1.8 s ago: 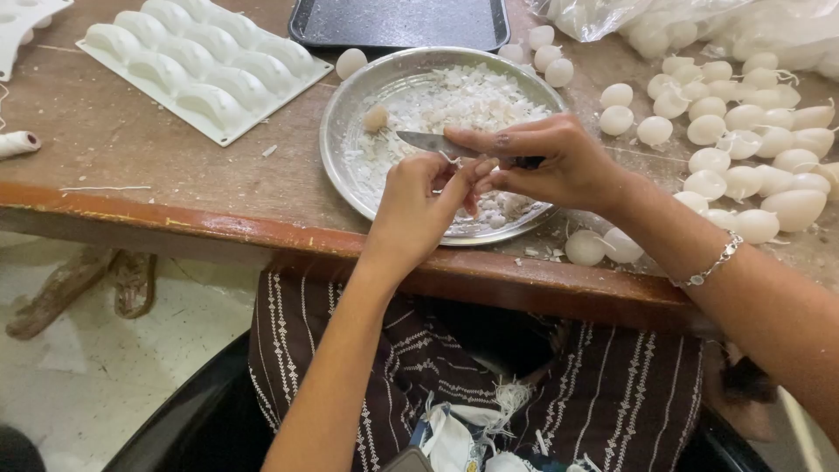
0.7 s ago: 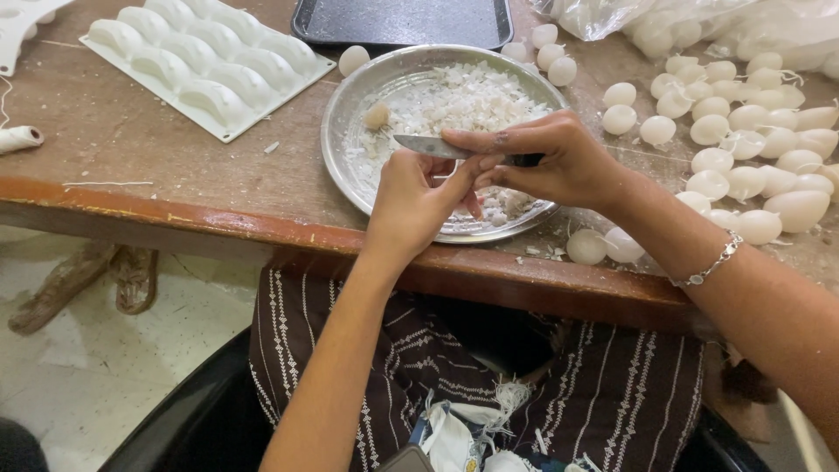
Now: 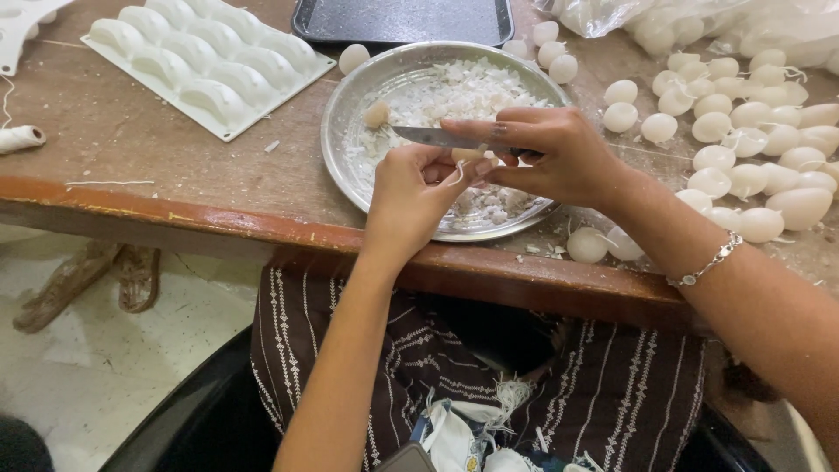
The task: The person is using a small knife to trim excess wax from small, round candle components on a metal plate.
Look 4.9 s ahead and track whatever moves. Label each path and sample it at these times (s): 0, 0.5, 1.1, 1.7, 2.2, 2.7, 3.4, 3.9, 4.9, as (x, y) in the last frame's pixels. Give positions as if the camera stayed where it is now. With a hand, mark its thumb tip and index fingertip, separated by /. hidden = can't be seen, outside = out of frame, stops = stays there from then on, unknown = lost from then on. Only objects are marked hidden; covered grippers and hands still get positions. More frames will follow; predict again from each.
small round wax candle: (467, 156) (462, 159) (464, 153) (469, 151) (470, 149) (460, 152) (469, 165) (470, 172) (470, 174)
left hand: (489, 166)/(480, 159) (491, 160)/(474, 180) (484, 162)/(475, 161) (482, 166)/(469, 148) (483, 162)/(469, 152) (470, 164)/(456, 134) (488, 177)/(468, 147) (493, 185)/(465, 156) (496, 185)/(478, 167)
right hand: (476, 181)/(449, 129) (478, 177)/(448, 134) (480, 174)/(452, 126) (474, 175)/(449, 114) (474, 173)/(452, 114) (490, 159)/(454, 114) (475, 190)/(446, 127) (480, 188)/(454, 144) (484, 189)/(452, 147)

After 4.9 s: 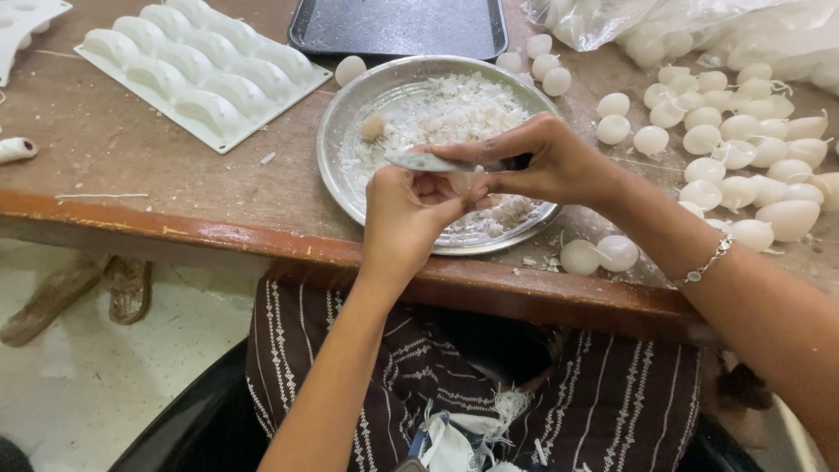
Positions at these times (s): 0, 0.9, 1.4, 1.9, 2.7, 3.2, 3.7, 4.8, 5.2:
small knife with blue handle: (448, 164) (446, 158) (467, 129) (448, 143) (460, 161) (458, 167) stops
small round wax candle: (464, 182) (458, 177) (453, 166) (463, 170) (474, 182) (478, 183) (474, 182) (468, 183) (465, 184)
left hand: (490, 193)/(472, 175) (482, 192)/(461, 166) (474, 182)/(454, 149) (477, 197)/(472, 149) (495, 196)/(480, 176) (494, 196)/(489, 180) (497, 190)/(490, 174) (495, 190)/(466, 176) (494, 191)/(478, 181)
right hand: (477, 197)/(446, 156) (471, 179)/(446, 146) (477, 174)/(458, 115) (466, 198)/(443, 125) (492, 204)/(460, 153) (493, 200)/(461, 158) (490, 198)/(458, 157) (483, 197)/(453, 153) (485, 194)/(450, 159)

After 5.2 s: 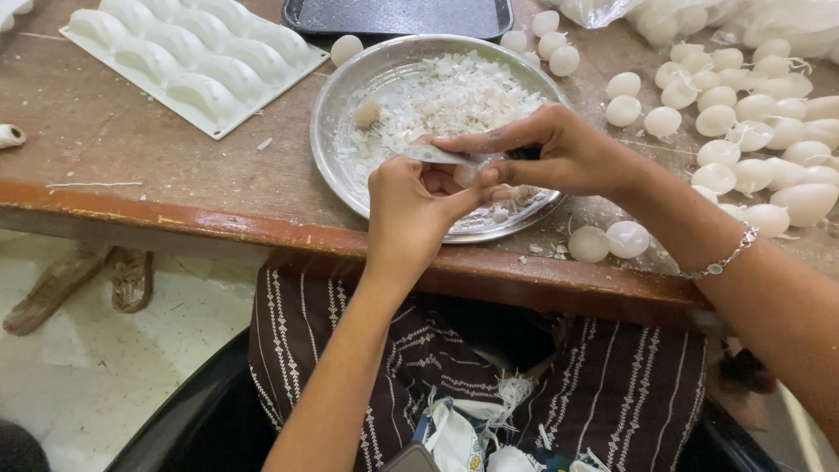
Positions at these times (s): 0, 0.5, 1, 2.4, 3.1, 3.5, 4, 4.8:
small knife with blue handle: (455, 157) (450, 158) (449, 160) (451, 131) (449, 137) (440, 140) (440, 140) (447, 156)
small round wax candle: (468, 174) (466, 173) (463, 173) (459, 154) (462, 160) (461, 162) (462, 161) (455, 165)
left hand: (499, 182)/(482, 171) (501, 182)/(487, 164) (491, 172)/(483, 160) (475, 160)/(450, 148) (484, 169)/(458, 132) (480, 162)/(460, 142) (477, 165)/(475, 166) (480, 161)/(476, 148)
right hand: (489, 185)/(451, 148) (489, 179)/(456, 151) (482, 177)/(452, 151) (485, 182)/(442, 107) (478, 179)/(438, 124) (468, 176)/(431, 127) (464, 178)/(434, 134) (470, 177)/(441, 146)

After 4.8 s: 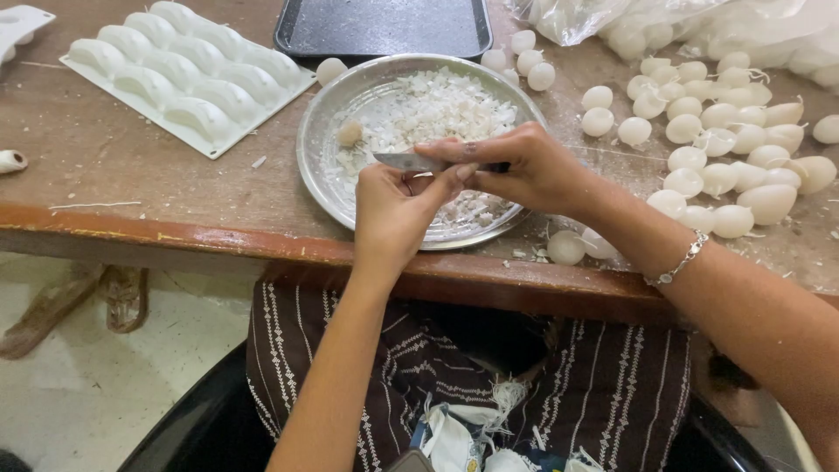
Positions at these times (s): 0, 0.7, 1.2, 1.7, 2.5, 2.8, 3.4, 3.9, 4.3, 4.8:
small knife with blue handle: (435, 164) (711, 41) (737, 76) (772, 123) (437, 153) (442, 148) stops
left hand: (467, 168)/(462, 155) (459, 180)/(439, 152) (454, 179)/(452, 144) (455, 181)/(449, 147) (454, 181)/(404, 129) (461, 186)/(434, 152) (468, 170)/(443, 135) (462, 167)/(441, 139) (464, 172)/(449, 145) (466, 166)/(457, 172)
right hand: (459, 183)/(430, 154) (612, 45)/(591, 35) unknown

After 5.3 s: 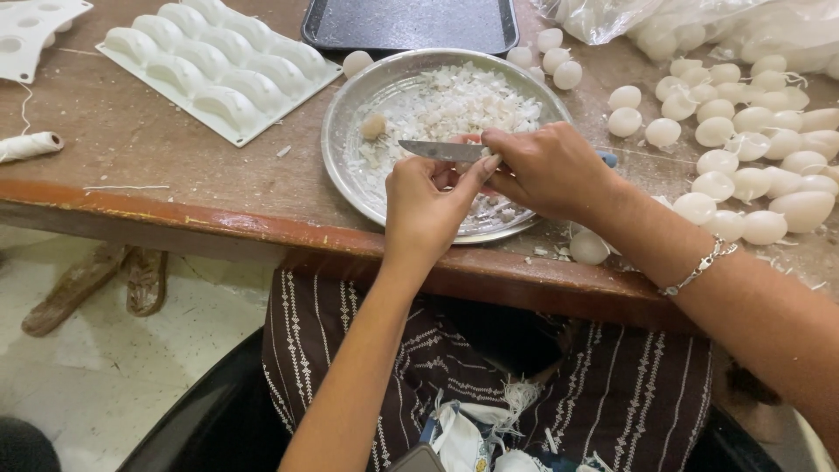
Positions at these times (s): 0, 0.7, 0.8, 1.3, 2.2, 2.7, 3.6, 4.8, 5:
small knife with blue handle: (468, 153) (466, 143) (465, 141) (465, 148) (473, 136) (474, 135) (470, 140) (477, 140) (480, 137)
small round wax candle: (469, 167) (466, 164) (465, 162) (464, 163) (469, 160) (473, 159) (453, 153) (475, 158) (478, 155)
left hand: (493, 159)/(485, 149) (491, 159)/(478, 169) (490, 157)/(481, 163) (491, 152)/(480, 145) (491, 160)/(470, 158) (500, 160)/(478, 159) (483, 148)/(445, 131) (476, 153)/(469, 138) (474, 150)/(471, 142)
right hand: (474, 176)/(484, 148) (474, 171)/(495, 151) (474, 171)/(491, 148) (477, 171)/(479, 142) (476, 167)/(506, 141) (480, 165)/(504, 151) (475, 157)/(506, 153) (476, 182)/(510, 166) (475, 178)/(518, 160)

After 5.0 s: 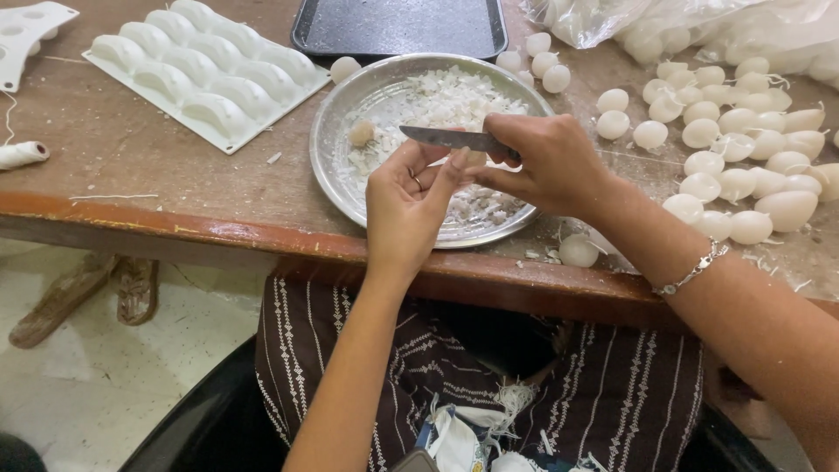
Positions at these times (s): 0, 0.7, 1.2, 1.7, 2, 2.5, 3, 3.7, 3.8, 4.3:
small knife with blue handle: (469, 140) (471, 148) (468, 159) (466, 157) (462, 159) (473, 160) (528, 127) (520, 211) (518, 207) (484, 184)
small round wax candle: (468, 159) (471, 168) (465, 174) (463, 170) (460, 172) (469, 145) (459, 139) (482, 217) (482, 220) (479, 197)
left hand: (463, 154)/(460, 145) (482, 170)/(471, 165) (488, 165)/(473, 147) (480, 168)/(465, 145) (482, 166)/(464, 147) (490, 160)/(463, 128) (484, 148)/(452, 111) (498, 232)/(478, 184) (503, 233)/(481, 186) (505, 202)/(490, 170)
right hand: (466, 181)/(508, 162) (474, 182)/(504, 164) (477, 179)/(489, 162) (477, 181)/(495, 164) (471, 187)/(493, 163) (490, 176)/(516, 170) (518, 163)/(559, 163) (522, 252)/(547, 224) (520, 254)/(541, 219) (490, 220)/(523, 191)

